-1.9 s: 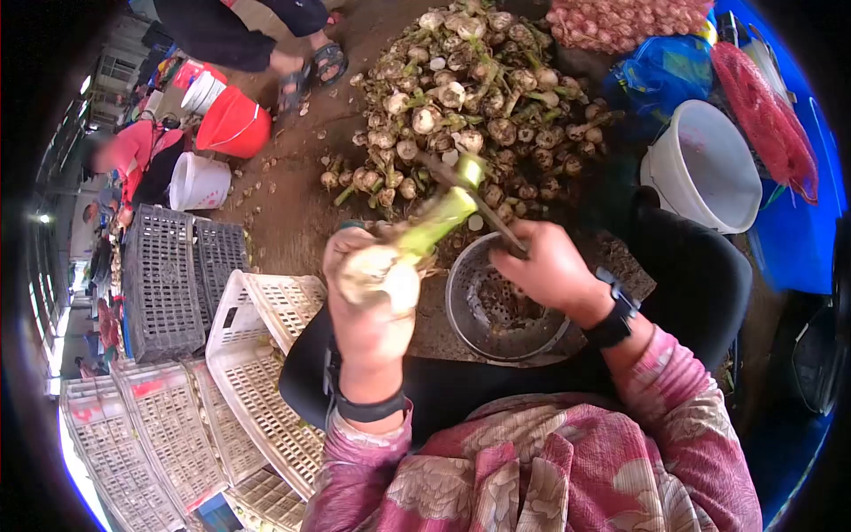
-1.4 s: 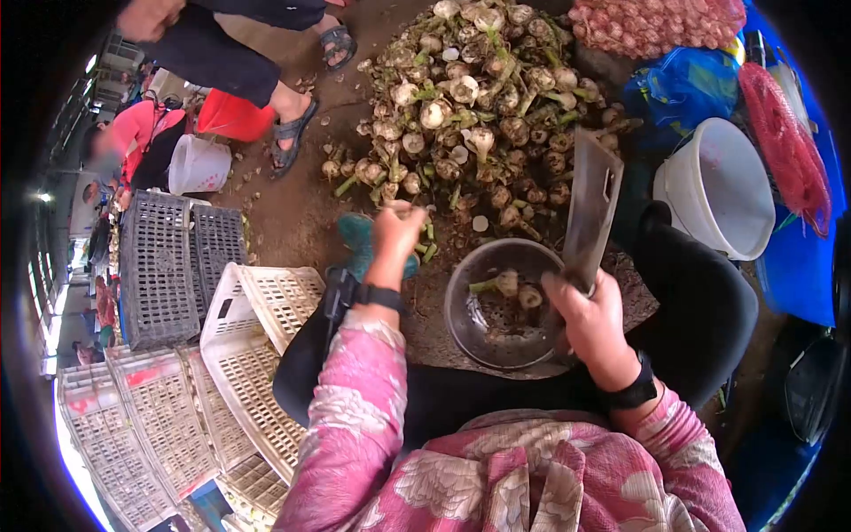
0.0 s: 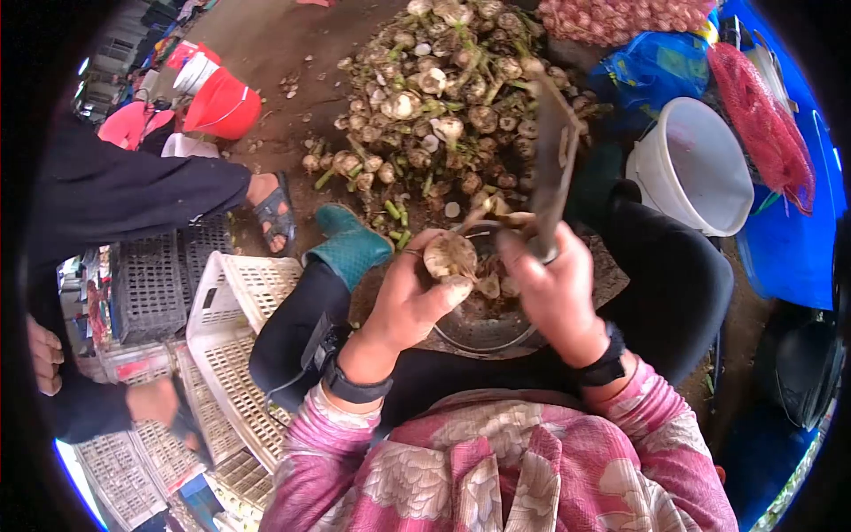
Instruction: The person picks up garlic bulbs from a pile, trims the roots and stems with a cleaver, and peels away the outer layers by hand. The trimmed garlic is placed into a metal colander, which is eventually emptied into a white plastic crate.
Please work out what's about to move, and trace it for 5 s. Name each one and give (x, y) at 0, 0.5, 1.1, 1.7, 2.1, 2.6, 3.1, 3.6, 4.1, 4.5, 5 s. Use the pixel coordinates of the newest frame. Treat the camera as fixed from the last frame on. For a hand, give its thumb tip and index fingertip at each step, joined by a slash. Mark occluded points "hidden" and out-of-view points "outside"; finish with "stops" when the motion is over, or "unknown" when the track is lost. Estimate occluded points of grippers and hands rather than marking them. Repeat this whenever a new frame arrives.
metal cleaver: (553, 166) (386, 313) (436, 184) (526, 158) (505, 168) (493, 182) (531, 156) (478, 170) (396, 295) (421, 209) (417, 186)
garlic bulb: (449, 257) (398, 253) (335, 255) (459, 271) hidden hidden hidden hidden hidden hidden hidden
garlic bulb: hidden hidden hidden hidden hidden (335, 147) (310, 197) (401, 236) (434, 247) (398, 257) (352, 252)
left hand: (465, 283)/(461, 234) (410, 273)/(403, 239) (367, 264)/(337, 226) (383, 190)/(380, 189) (376, 170)/(369, 156) (334, 134)/(340, 136) (263, 188)/(295, 170) (379, 244)/(371, 228) (425, 259)/(400, 225) (393, 280)/(363, 229) (349, 263)/(311, 220)
right hand: (504, 242)/(513, 236) (444, 295)/(455, 274) (447, 257)/(457, 244) (491, 223)/(494, 230) (481, 213)/(480, 218) (472, 220)/(471, 225) (511, 222)/(518, 217) (476, 236)/(491, 231) (444, 285)/(452, 263) (455, 239)/(473, 235) (433, 259)/(443, 253)

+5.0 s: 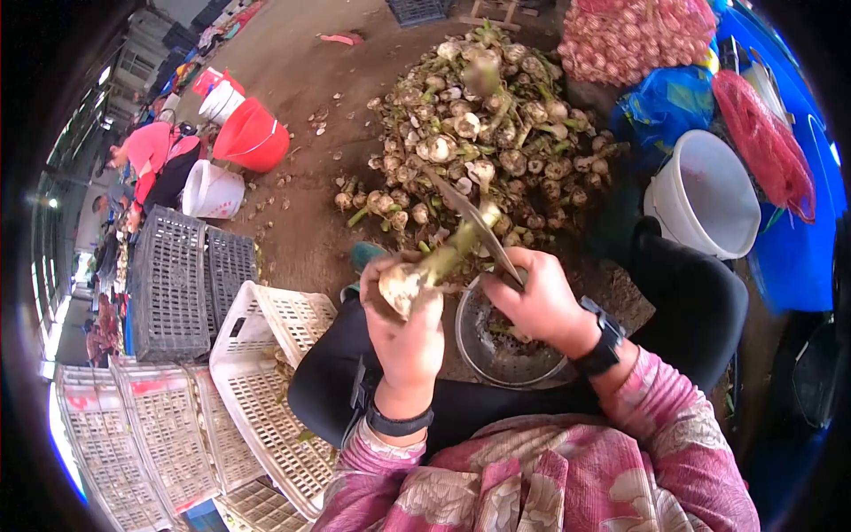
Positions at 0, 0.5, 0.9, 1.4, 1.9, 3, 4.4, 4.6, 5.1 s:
metal cleaver: (475, 226) (569, 201) (540, 220) (542, 205) (472, 347) (591, 182) (603, 179) (617, 195) (491, 294)
garlic bulb: (404, 287) (520, 335) (520, 335) (520, 335) hidden hidden hidden hidden hidden
garlic bulb: hidden (420, 213) (420, 213) (440, 178) (499, 275) (544, 304) hidden hidden hidden
garlic bulb: hidden hidden hidden hidden hidden hidden (525, 238) (528, 267) (441, 301)
left hand: (426, 295)/(386, 254) (423, 237)/(411, 235) (399, 218)/(388, 234) (439, 176)/(445, 171) (519, 292)/(504, 254) (458, 235)/(432, 224) (517, 211)/(516, 211) (556, 292)/(533, 222) (476, 316)/(453, 265)
right hand: (491, 293)/(498, 288) (541, 267)/(545, 261) (523, 270)/(521, 263) (533, 245)/(539, 248) (530, 326)/(544, 305) (561, 246)/(564, 257) (544, 228)/(548, 214) (561, 242)/(556, 240) (528, 317)/(543, 307)

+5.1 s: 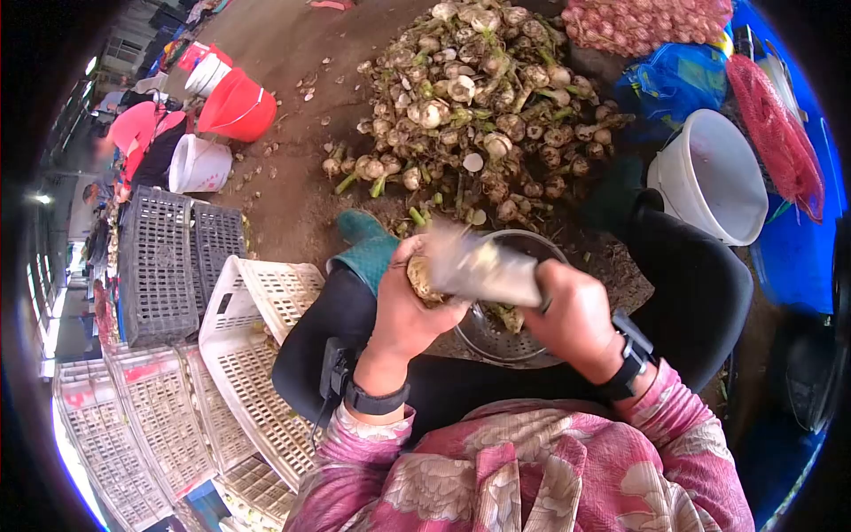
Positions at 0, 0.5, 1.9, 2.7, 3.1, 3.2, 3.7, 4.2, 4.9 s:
metal cleaver: (484, 270) (483, 241) (518, 242) (814, 256) (777, 279) (774, 273) (754, 184) (662, 168) (432, 342)
garlic bulb: (429, 275) (441, 291) (335, 265) (495, 293) stops
garlic bulb: hidden hidden hidden hidden hidden hidden (501, 142) (493, 139) (449, 273)
left hand: (467, 297)/(441, 239) (456, 300)/(436, 252) (367, 274)/(359, 216) (479, 220)/(478, 218) (458, 216)/(456, 219) (467, 213)/(466, 217) (491, 149)/(475, 149) (514, 144)/(493, 128) (472, 288)/(445, 243)
right hand: (523, 297)/(541, 287) (521, 274)/(533, 267) (525, 272)/(528, 264) (805, 242)/(786, 250) (819, 247)/(804, 235) (815, 254)/(803, 237) (730, 204)/(713, 199) (631, 196)/(622, 205) (497, 321)/(508, 297)

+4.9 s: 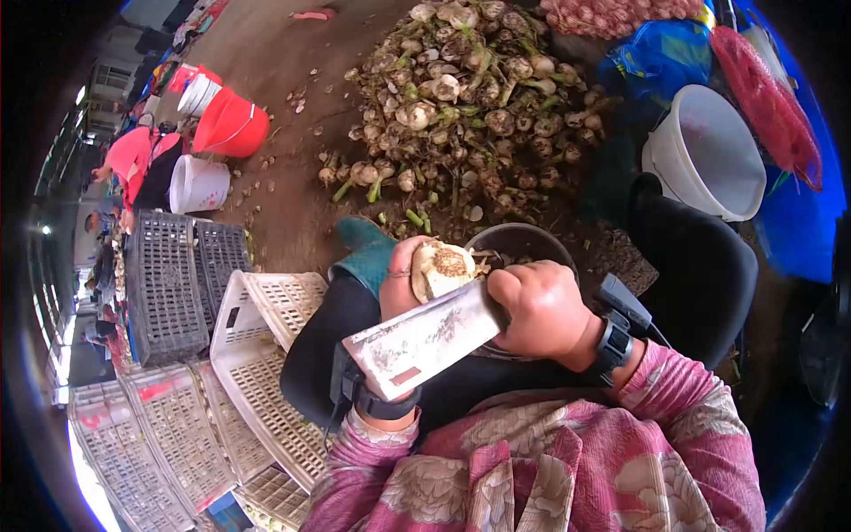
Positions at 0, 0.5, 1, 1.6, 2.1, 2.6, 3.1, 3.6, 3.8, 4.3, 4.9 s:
metal cleaver: (428, 339) (494, 190) (533, 192) (567, 157) (546, 162) (551, 160) (449, 313) (521, 176) (474, 177) (579, 135) (536, 167)
garlic bulb: (443, 270) (405, 270) (351, 245) (520, 283) (520, 283) (520, 283) hidden hidden hidden hidden hidden
garlic bulb: (406, 180) (406, 180) (406, 180) (406, 180) (404, 159) (416, 219) (443, 269) (365, 262) (376, 263) (503, 262) (503, 262)
left hand: (461, 283)/(433, 241) (422, 304)/(371, 232) (377, 253)/(364, 199) (407, 192)/(389, 182) (405, 160)/(398, 162) (424, 225)/(420, 189) (432, 272)/(442, 254) (407, 286)/(339, 232) (395, 283)/(353, 224) (427, 211)/(412, 200) (376, 182)/(362, 173)
right hand: (492, 314)/(500, 290) (512, 237)/(524, 232) (534, 248)/(541, 247) (538, 212)/(540, 219) (524, 202)/(522, 209) (564, 215)/(578, 216) (495, 299)/(505, 279) (513, 234)/(522, 231) (493, 254)/(500, 247) (551, 205)/(555, 217) (518, 209)/(519, 217)

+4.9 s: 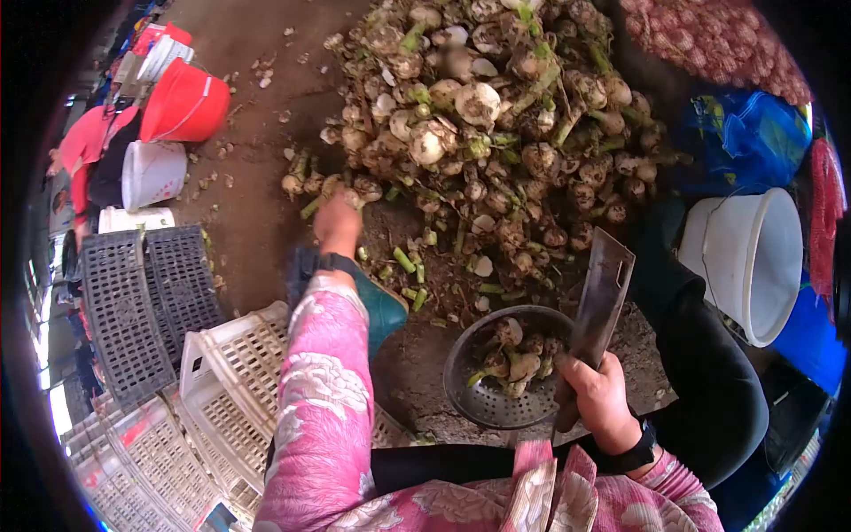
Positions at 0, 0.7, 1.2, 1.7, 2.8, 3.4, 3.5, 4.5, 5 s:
metal cleaver: (600, 301) (627, 348) (597, 315) (622, 330) (669, 490) outside (533, 434) (719, 345) (736, 355)
garlic bulb: hidden (385, 245) (410, 234) (448, 254) outside outside outside (520, 419) (507, 358)
garlic bulb: (339, 194) (339, 235) stops
left hand: (357, 210)/(338, 192) (342, 215)/(331, 200) (415, 250)/(407, 226) (436, 240)/(436, 247) outside outside outside/(520, 528) (521, 432)/(516, 405) (489, 345)/(478, 315)
right hand: (563, 364)/(559, 370) (579, 410)/(566, 415) (557, 379)/(550, 376) (568, 394)/(569, 378) (632, 515)/(646, 489) (551, 522)/(576, 518) (568, 438)/(585, 428) (645, 406)/(640, 399) (669, 407)/(664, 404)

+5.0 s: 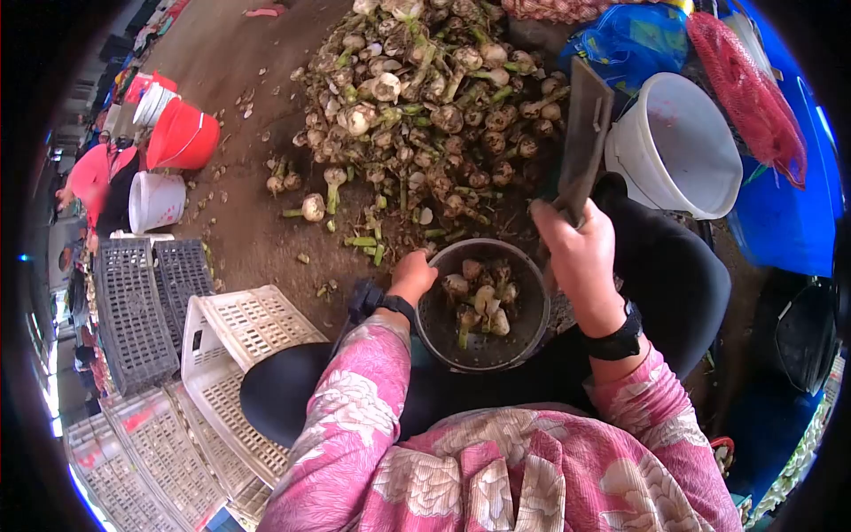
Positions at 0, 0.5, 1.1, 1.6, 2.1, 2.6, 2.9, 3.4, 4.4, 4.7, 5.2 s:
metal cleaver: (582, 140) (527, 110) (503, 103) (456, 87) (353, 357) (429, 157) (434, 240) (459, 236) (512, 31) (525, 36) (418, 162)
metal colander: (483, 305) (466, 282) stops
garlic bulb: hidden hidden (425, 165) (309, 207) (318, 337) (294, 245) (286, 269) (307, 250) (410, 231) hidden hidden
garlic bulb: hidden hidden hidden hidden hidden hidden hidden hidden (517, 56) (498, 53) (312, 213)
left hand: (435, 272)/(424, 250) (416, 209)/(395, 194) (433, 164)/(421, 149) (342, 222)/(315, 175) (284, 337)/(323, 310) (328, 255)/(283, 214) (319, 263)/(275, 224) (337, 253)/(304, 223) (409, 238)/(417, 226) (409, 224)/(409, 208) (279, 229)/(313, 196)
right hand: (542, 206)/(544, 213) (518, 154)/(532, 152) (463, 135)/(469, 138) (455, 167)/(479, 162) (410, 334)/(419, 311) (424, 214)/(439, 215) (443, 249)/(442, 238) (458, 253)/(469, 246) (516, 66)/(528, 64) (524, 78)/(536, 78) (381, 244)/(385, 228)

